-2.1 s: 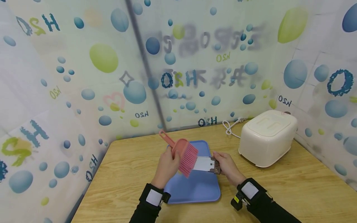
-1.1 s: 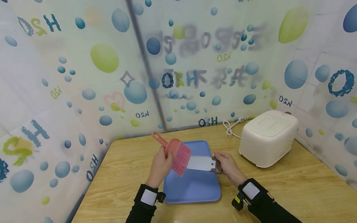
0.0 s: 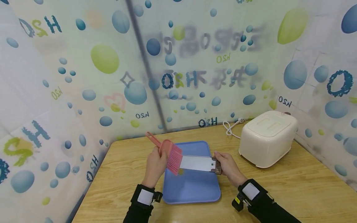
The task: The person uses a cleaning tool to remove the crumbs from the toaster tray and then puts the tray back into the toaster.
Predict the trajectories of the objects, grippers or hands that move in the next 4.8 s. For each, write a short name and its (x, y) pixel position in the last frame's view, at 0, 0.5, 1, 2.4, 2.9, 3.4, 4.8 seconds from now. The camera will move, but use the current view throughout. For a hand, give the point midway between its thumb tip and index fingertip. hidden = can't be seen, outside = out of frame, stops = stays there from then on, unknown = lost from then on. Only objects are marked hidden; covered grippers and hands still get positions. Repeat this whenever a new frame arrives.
pink hand brush: (168, 152) (168, 153) (167, 154) (168, 156) (166, 152) (175, 148) (194, 150)
metal crumb tray with brown handle: (200, 164) (201, 164) (201, 164) (205, 161) (203, 162) (201, 163) (209, 164)
left hand: (168, 151) (167, 152) (167, 153) (167, 155) (165, 152) (174, 148) (194, 149)

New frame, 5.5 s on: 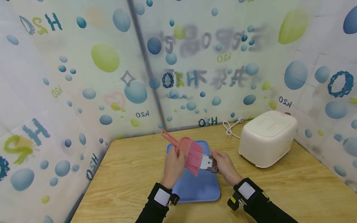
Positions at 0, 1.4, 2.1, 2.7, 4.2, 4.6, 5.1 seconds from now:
pink hand brush: (187, 151) (169, 150) (166, 151) (165, 151) (189, 147) (190, 146) (192, 149)
left hand: (186, 150) (168, 151) (165, 151) (164, 151) (189, 149) stops

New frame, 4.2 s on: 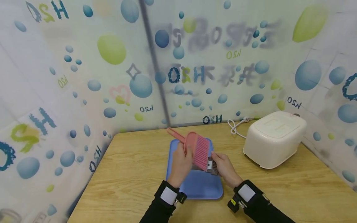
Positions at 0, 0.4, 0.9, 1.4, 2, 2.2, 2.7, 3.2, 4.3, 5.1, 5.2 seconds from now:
pink hand brush: (194, 144) (195, 144) (197, 147) (194, 148) (189, 149) (187, 149) (183, 149) (176, 149) (172, 149) stops
metal crumb tray with brown handle: (210, 165) (210, 164) (213, 164) (210, 163) (205, 163) (204, 163) stops
left hand: (194, 146) (195, 146) (196, 148) (193, 149) (188, 149) (187, 148) (182, 149) (176, 149) (171, 150) stops

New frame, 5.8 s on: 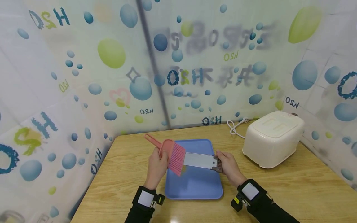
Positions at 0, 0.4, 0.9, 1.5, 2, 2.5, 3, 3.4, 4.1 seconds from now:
pink hand brush: (171, 151) (170, 151) (170, 152) (170, 153) (170, 154) (168, 155) (172, 145) (190, 144) (197, 147)
metal crumb tray with brown handle: (202, 161) (202, 161) (202, 161) (204, 160) (205, 159) (207, 157) (205, 160) (205, 163) (213, 163)
left hand: (170, 151) (169, 152) (168, 152) (168, 154) (168, 155) (167, 155) (171, 147) (189, 145) (197, 148)
right hand: (220, 153) (220, 153) (221, 154) (223, 153) (225, 153) (228, 152) (224, 153) (219, 154) (220, 154)

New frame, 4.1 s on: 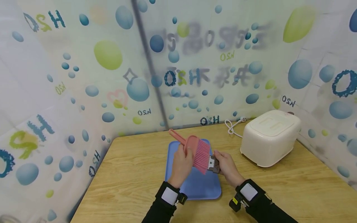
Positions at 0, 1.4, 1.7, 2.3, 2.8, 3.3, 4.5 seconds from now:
pink hand brush: (195, 147) (179, 148) (177, 148) (173, 149) (169, 148) (168, 150) (170, 154)
metal crumb tray with brown handle: (210, 163) (202, 162) (201, 162) (202, 162) (203, 162) (202, 162) (206, 160)
left hand: (195, 148) (178, 148) (177, 148) (173, 149) (169, 149) (167, 150) (169, 153)
right hand: (218, 154) (219, 154) (219, 154) (220, 154) (221, 154) (221, 154) (226, 154)

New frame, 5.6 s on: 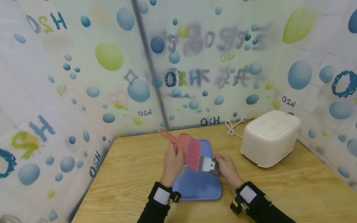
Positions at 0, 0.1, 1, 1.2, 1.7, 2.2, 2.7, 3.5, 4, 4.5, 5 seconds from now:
pink hand brush: (186, 146) (189, 146) (194, 150) (192, 150) (185, 151) (182, 150) (179, 150) (174, 150) (171, 151) (169, 152) (170, 154)
left hand: (186, 146) (188, 147) (193, 151) (191, 151) (184, 151) (181, 151) (177, 151) (172, 151) (170, 151) (168, 153) (169, 155)

